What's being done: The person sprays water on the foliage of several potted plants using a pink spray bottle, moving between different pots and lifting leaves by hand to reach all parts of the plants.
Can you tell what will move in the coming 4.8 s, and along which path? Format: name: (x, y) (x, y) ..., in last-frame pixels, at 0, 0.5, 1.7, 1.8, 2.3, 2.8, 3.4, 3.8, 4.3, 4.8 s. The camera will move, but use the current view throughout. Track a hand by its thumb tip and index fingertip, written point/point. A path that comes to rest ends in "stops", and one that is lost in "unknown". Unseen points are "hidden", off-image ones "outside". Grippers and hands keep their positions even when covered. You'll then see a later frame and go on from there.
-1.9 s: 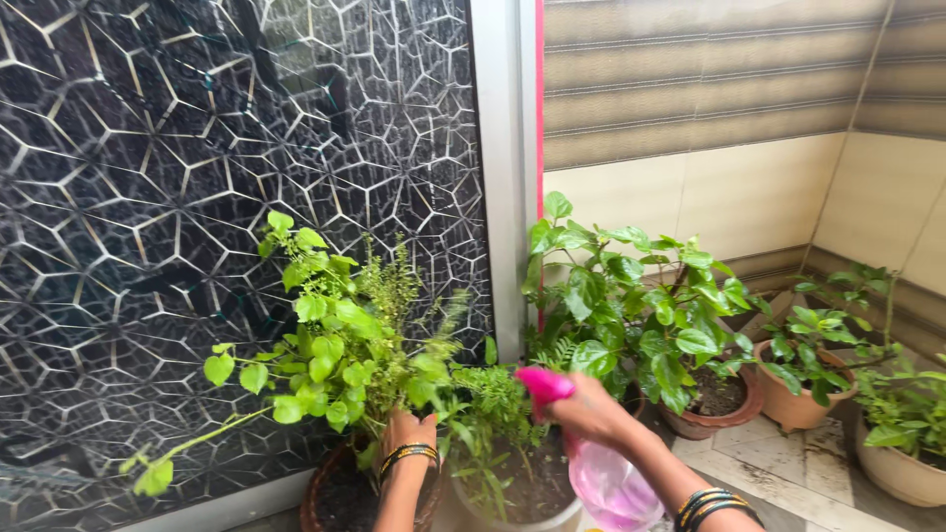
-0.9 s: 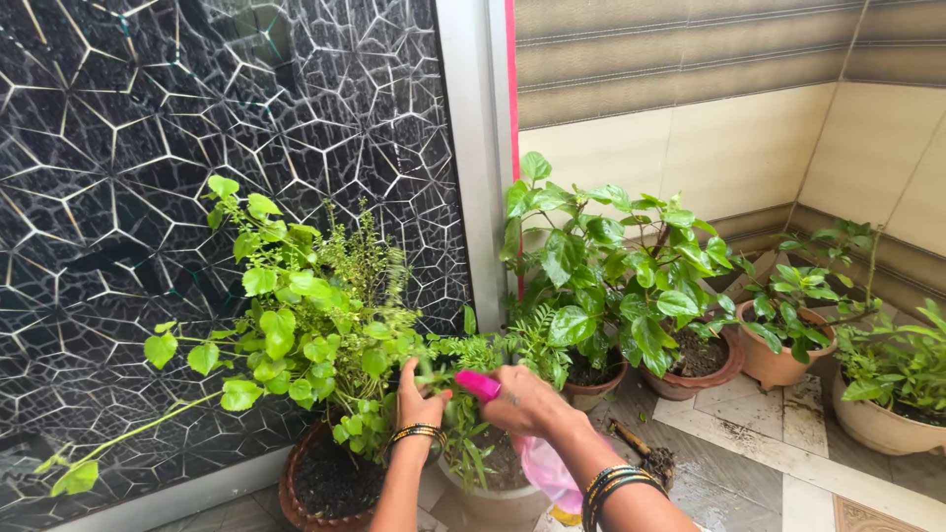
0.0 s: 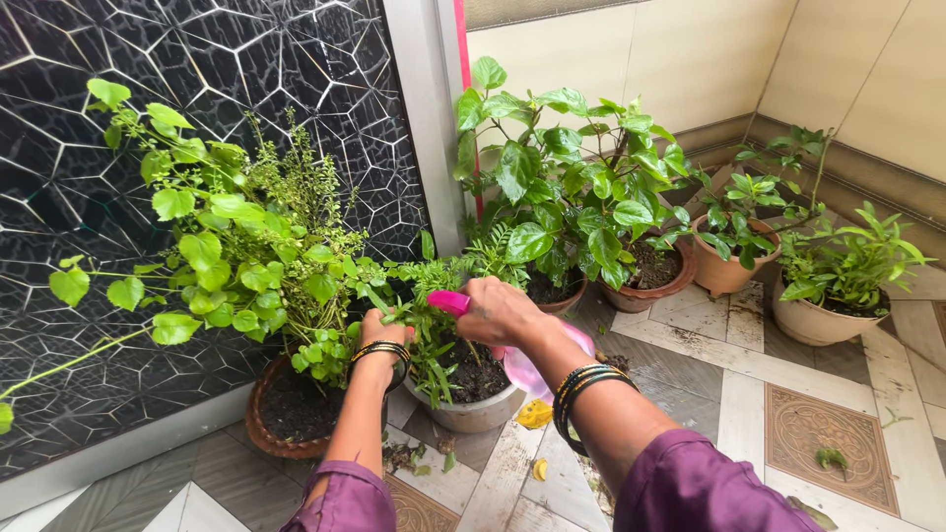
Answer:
pink spray bottle: (520, 356) (508, 358) (500, 352) (505, 353) (503, 347) (462, 353) (398, 367) (370, 386) (366, 370) (362, 347)
left hand: (405, 333)/(393, 312) (411, 323)/(400, 316) (424, 332)/(407, 314) (424, 333)/(406, 313) (424, 328)/(407, 308) (419, 336)/(402, 308) (367, 321)/(374, 317) (343, 317)/(359, 318) (317, 326)/(338, 324) (288, 321)/(277, 302)
right hand: (470, 319)/(470, 303) (452, 315)/(460, 304) (447, 331)/(454, 340) (448, 338)/(452, 343) (446, 328)/(450, 330) (436, 341)/(413, 334) (373, 355)/(365, 337) (327, 345)/(327, 332) (340, 319)/(333, 327) (326, 303)/(316, 306)

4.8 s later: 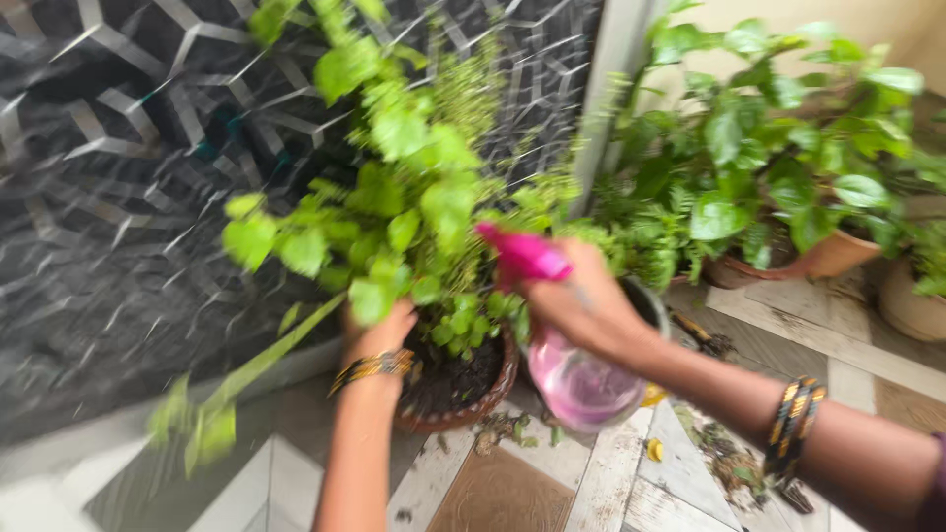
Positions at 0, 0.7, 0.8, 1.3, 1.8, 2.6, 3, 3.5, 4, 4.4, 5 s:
pink spray bottle: (569, 340) (564, 354) (566, 359) (592, 378) (551, 354) (535, 313) (523, 284) (476, 324) (430, 362) (500, 372) (638, 351)
left hand: (414, 281)/(395, 257) (395, 248)/(379, 243) (399, 248)/(384, 241) (396, 257)/(374, 247) (401, 261)/(388, 251) (399, 242)/(386, 232) (407, 234)/(388, 217) (423, 229)/(407, 207) (407, 241)/(392, 218) (418, 225)/(390, 215) (430, 241)/(414, 238)
right hand: (522, 280)/(501, 280) (500, 279)/(498, 275) (511, 281)/(507, 283) (523, 301)/(516, 309) (485, 281)/(479, 293) (467, 255)/(454, 259) (489, 270)/(466, 254) unknown

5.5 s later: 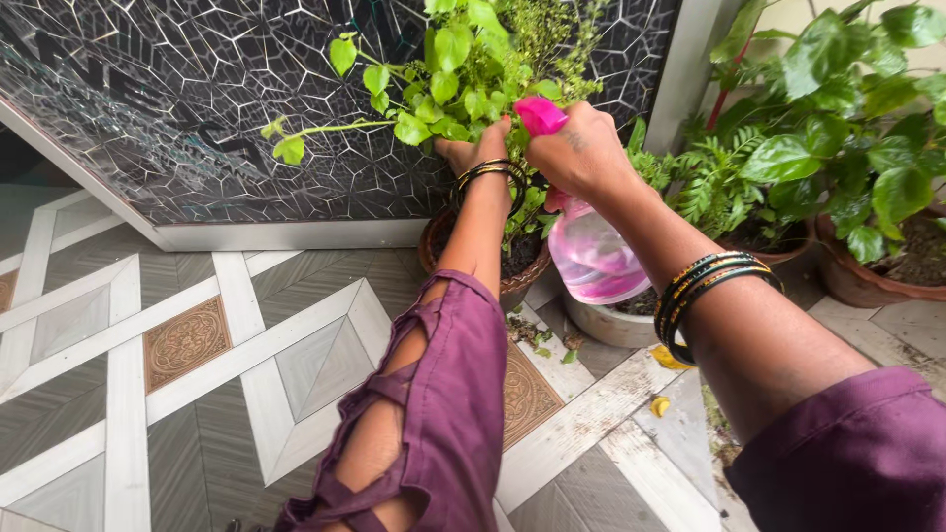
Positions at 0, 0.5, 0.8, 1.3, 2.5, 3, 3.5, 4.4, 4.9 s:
pink spray bottle: (582, 222) (624, 241) (628, 232) (626, 224) (653, 160) (620, 165) (616, 169) (619, 130) (649, 157)
left hand: (504, 122)/(451, 131) (501, 137)/(484, 132) (492, 141)/(445, 130) (487, 105)/(430, 90) (477, 63)/(446, 44) (485, 68)/(449, 47) (480, 69)/(453, 49) (545, 136)/(555, 169) (629, 139)/(658, 170)
right hand: (545, 146)/(551, 160) (576, 176)/(579, 171) (610, 158)/(604, 157) (599, 145)/(589, 147) (604, 46)/(597, 72) (583, 50)/(590, 80) (579, 57)/(568, 76) outside/(610, 5) (622, 87)/(641, 24)

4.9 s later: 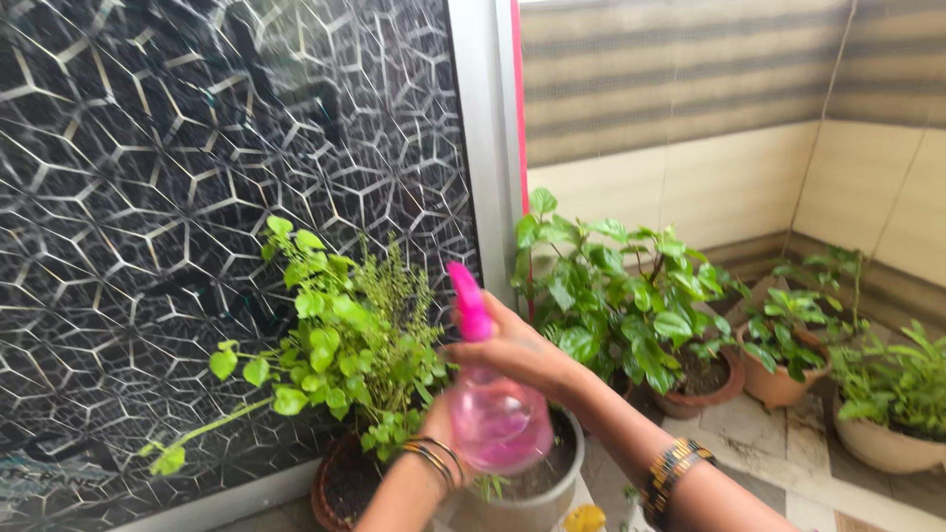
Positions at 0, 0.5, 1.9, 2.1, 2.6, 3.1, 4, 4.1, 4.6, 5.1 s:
pink spray bottle: (492, 387) (597, 426) (611, 430) (614, 432) (615, 426) (624, 426) (615, 435) (612, 430) (609, 421) (648, 434)
left hand: (478, 371)/(506, 388) (467, 398)/(443, 386) (484, 383)/(456, 377) (496, 381)/(467, 370) (502, 386)/(488, 381) (512, 381)/(485, 366) (477, 388)/(464, 379) (472, 390)/(462, 381) (497, 390)/(476, 376) (504, 394)/(480, 381)
right hand: (453, 358)/(455, 309) (552, 413)/(549, 399) (571, 402)/(577, 400) (571, 406)/(578, 408) (569, 388)/(580, 397) (580, 380)/(587, 389) (572, 407)/(575, 414) (565, 400)/(567, 400) (559, 387)/(568, 383) (600, 394)/(608, 394)

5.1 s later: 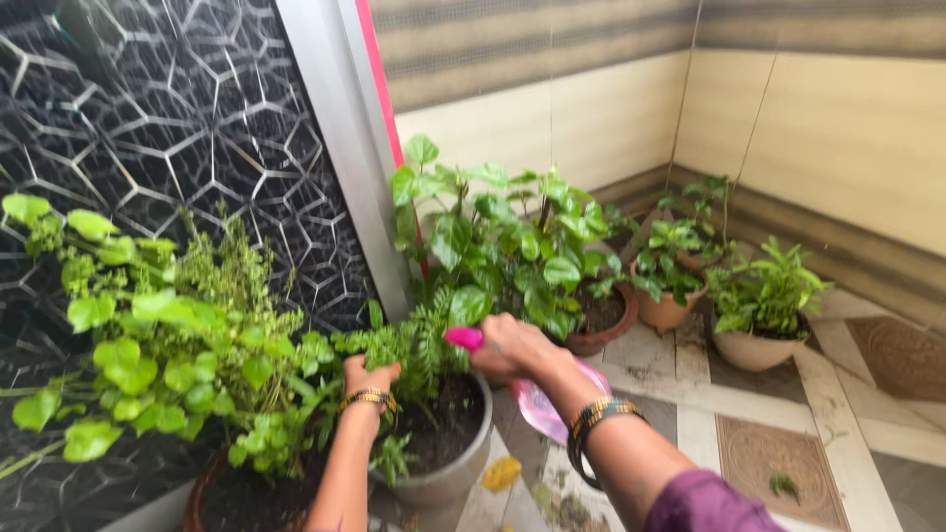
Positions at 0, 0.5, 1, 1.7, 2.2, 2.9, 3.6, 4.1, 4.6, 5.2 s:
pink spray bottle: (535, 387) (535, 383) (533, 388) (590, 359) (600, 402) (564, 417) (490, 446) (438, 487) outside outside
left hand: (397, 369)/(371, 359) (382, 357)/(341, 342) (430, 377)/(428, 356) (422, 404)/(438, 378) outside (467, 446)/(452, 409) (499, 505)/(489, 477) outside outside outside
right hand: (483, 354)/(494, 352) (479, 348)/(492, 342) (473, 353)/(487, 338) (540, 322)/(534, 306) (547, 350)/(553, 352) (512, 367)/(519, 369) (452, 383)/(453, 380) (399, 463)/(394, 390) outside/(344, 468) outside

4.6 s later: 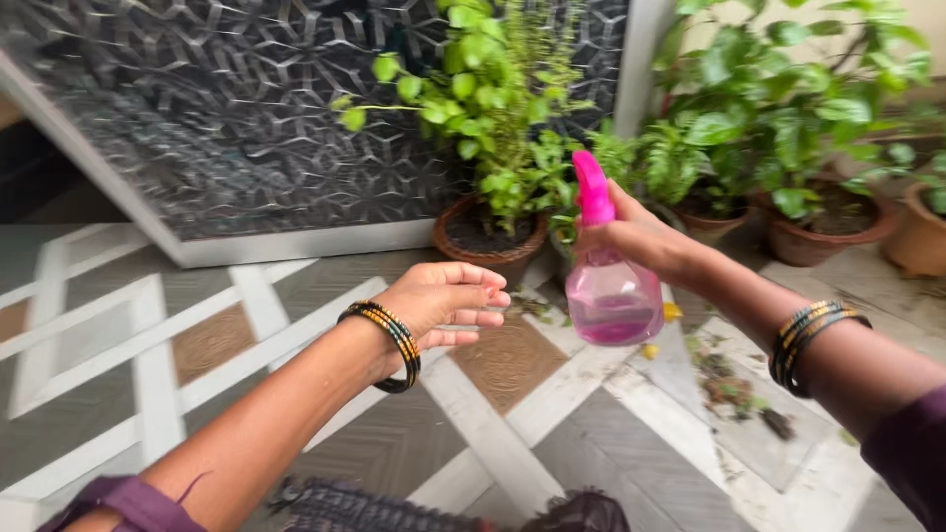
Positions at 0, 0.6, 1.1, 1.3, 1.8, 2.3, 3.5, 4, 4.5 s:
pink spray bottle: (608, 263) (419, 245) (521, 214) (571, 264) (584, 260) (575, 203) (530, 173) (542, 184) (553, 172)
left hand: (490, 293)/(496, 290) (356, 332)/(365, 323) (458, 240)/(457, 231) (461, 247)/(462, 242) (513, 164)/(518, 164) (492, 112)/(486, 111) (414, 73)/(370, 87) (409, 92)/(422, 112) (417, 108)/(424, 127)
right hand: (573, 248)/(570, 196) (383, 237)/(378, 183) (499, 182)/(513, 149) (541, 240)/(552, 201) (562, 242)/(568, 204) (541, 182)/(543, 148) (501, 139)/(502, 101) (510, 147)/(515, 106) (523, 136)/(532, 94)

